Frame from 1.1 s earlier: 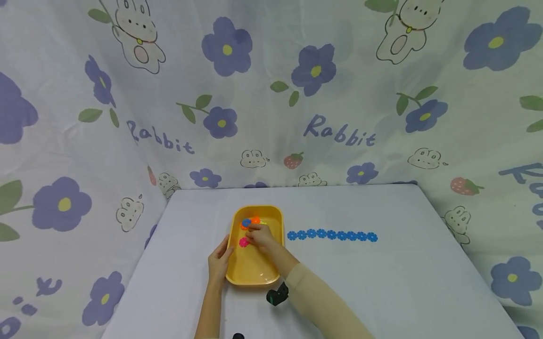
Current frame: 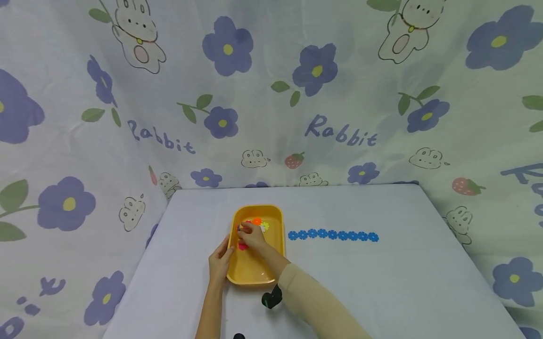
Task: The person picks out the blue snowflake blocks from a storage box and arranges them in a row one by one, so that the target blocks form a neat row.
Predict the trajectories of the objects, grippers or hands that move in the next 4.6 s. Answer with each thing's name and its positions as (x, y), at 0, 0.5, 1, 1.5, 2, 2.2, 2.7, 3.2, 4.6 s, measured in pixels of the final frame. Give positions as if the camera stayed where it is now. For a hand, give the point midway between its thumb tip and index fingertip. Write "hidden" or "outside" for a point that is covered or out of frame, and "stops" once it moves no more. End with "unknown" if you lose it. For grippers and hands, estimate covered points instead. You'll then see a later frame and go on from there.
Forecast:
blue snowflake block: (249, 224) (251, 226) (254, 229) (254, 227) (254, 222) (254, 225) (284, 225) (346, 227) (388, 237)
right hand: (231, 231) (238, 232) (248, 223) (249, 222) (252, 221) (252, 224) (283, 223) (347, 227) (392, 237)

